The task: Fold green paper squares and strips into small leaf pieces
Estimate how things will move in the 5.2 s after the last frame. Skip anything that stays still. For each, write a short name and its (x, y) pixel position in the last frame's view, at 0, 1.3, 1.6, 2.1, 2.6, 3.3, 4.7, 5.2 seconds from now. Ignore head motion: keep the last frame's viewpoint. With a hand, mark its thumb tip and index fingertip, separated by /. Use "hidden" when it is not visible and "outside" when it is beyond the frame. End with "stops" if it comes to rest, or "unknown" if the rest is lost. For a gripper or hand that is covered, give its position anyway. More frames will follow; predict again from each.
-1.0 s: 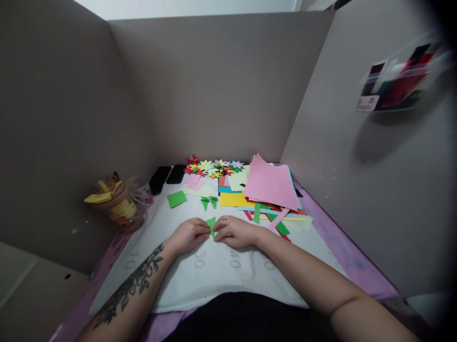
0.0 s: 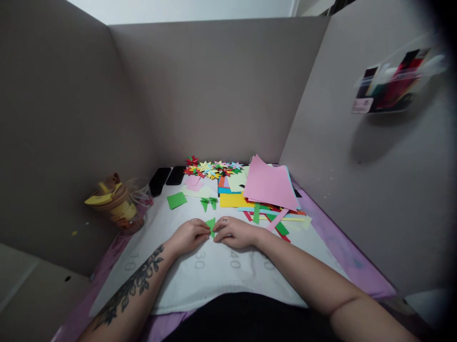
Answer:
folded green paper piece: (211, 226) (211, 225) (210, 225) (209, 216) (208, 217) (206, 225) stops
left hand: (208, 236)/(214, 235) (209, 228)/(209, 221) (208, 229)/(206, 228) (208, 221)/(206, 223) (211, 223)/(207, 213) (209, 228)/(211, 228) (209, 227)/(204, 231) (213, 227)/(211, 229)
right hand: (223, 240)/(214, 243) (224, 240)/(215, 243) (223, 238)/(215, 241) (217, 223)/(217, 225) (217, 223)/(218, 226) (218, 226)/(215, 228) (215, 229)/(213, 228) (216, 226)/(215, 225)

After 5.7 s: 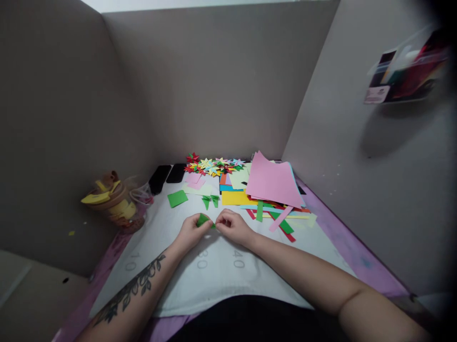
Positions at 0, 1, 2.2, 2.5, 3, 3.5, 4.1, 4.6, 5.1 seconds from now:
folded green paper piece: (204, 220) (205, 222) (221, 217) (222, 216) (220, 217) (219, 218) (224, 211) (224, 212) (220, 211)
left hand: (212, 222)/(210, 226) (211, 225)/(210, 218) (212, 223)/(212, 216) (211, 223)/(213, 223) stops
right hand: (219, 224)/(218, 227) (217, 226)/(218, 229) (219, 222)/(221, 219) (219, 223)/(220, 219) (216, 226)/(219, 222) (215, 227)/(216, 222) (219, 218)/(223, 208) stops

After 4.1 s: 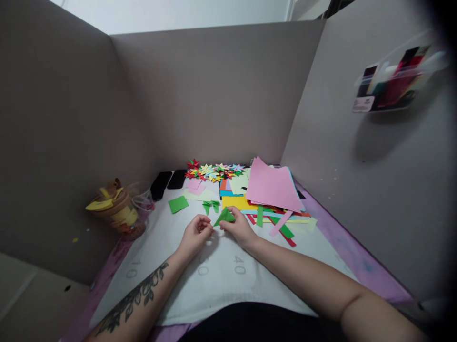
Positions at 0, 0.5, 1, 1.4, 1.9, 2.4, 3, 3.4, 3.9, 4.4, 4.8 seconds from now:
right hand: (220, 224)/(224, 214) (219, 224)/(223, 214) (221, 226)/(225, 214) (219, 224)/(221, 225) (220, 224)/(222, 225) (220, 224)/(222, 226) (220, 226)/(222, 227) (220, 227)/(225, 206) (222, 223)/(227, 208) (220, 223)/(224, 207) (228, 218)/(227, 211)

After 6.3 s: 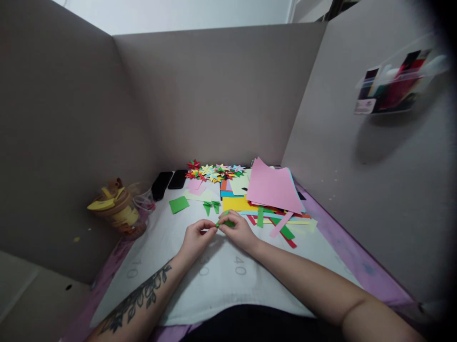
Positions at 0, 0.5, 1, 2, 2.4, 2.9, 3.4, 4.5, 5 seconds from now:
folded green paper piece: (225, 222) (224, 224) (226, 223) (227, 223) (219, 222) (221, 217) (215, 221) (211, 224) (213, 226)
left hand: (217, 229)/(216, 229) (217, 230)/(215, 229) (217, 229)/(213, 229) (216, 229)/(216, 233) (210, 224)/(210, 228) (218, 229)/(215, 234) (217, 230)/(215, 230) (213, 226)/(210, 232) (202, 218)/(204, 221)
right hand: (221, 226)/(220, 225) (221, 223)/(224, 224) (220, 227)/(225, 206) (220, 226)/(224, 213) (231, 210)/(238, 201) (219, 225)/(224, 213) (218, 229)/(223, 217) (221, 221)/(223, 219) (220, 224)/(225, 229)

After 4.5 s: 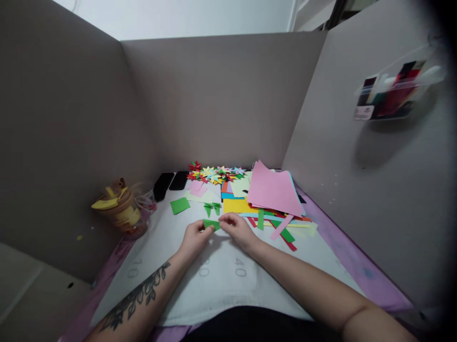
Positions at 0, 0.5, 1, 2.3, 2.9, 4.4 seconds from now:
folded green paper piece: (212, 225) (214, 227) (219, 235) (219, 219) (216, 231) (216, 225)
left hand: (214, 227)/(211, 233) (203, 219)/(205, 222) (216, 232)/(215, 231) (212, 226)/(211, 227) (217, 230)/(215, 220) (217, 228)/(215, 221)
right hand: (222, 222)/(223, 221) (221, 226)/(226, 230) (219, 228)/(226, 224) (222, 223)/(223, 221) (221, 229)/(224, 225) (223, 230)/(212, 219)

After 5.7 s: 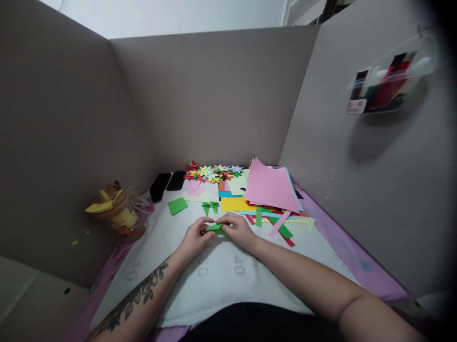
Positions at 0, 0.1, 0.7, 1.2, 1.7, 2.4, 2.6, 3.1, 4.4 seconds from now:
left hand: (215, 234)/(215, 223) (215, 233)/(215, 224) (211, 224)/(211, 231) (212, 226)/(210, 227) (213, 226)/(211, 227) (215, 230)/(214, 229) (214, 227)/(215, 226) (216, 229)/(215, 232) (214, 227)/(214, 231)
right hand: (223, 225)/(215, 224) (222, 224)/(217, 224) (227, 213)/(226, 214) (219, 223)/(218, 222) (221, 219)/(222, 218) (219, 224)/(218, 225) (220, 225)/(219, 227) (220, 228)/(217, 231) (221, 230)/(220, 231)

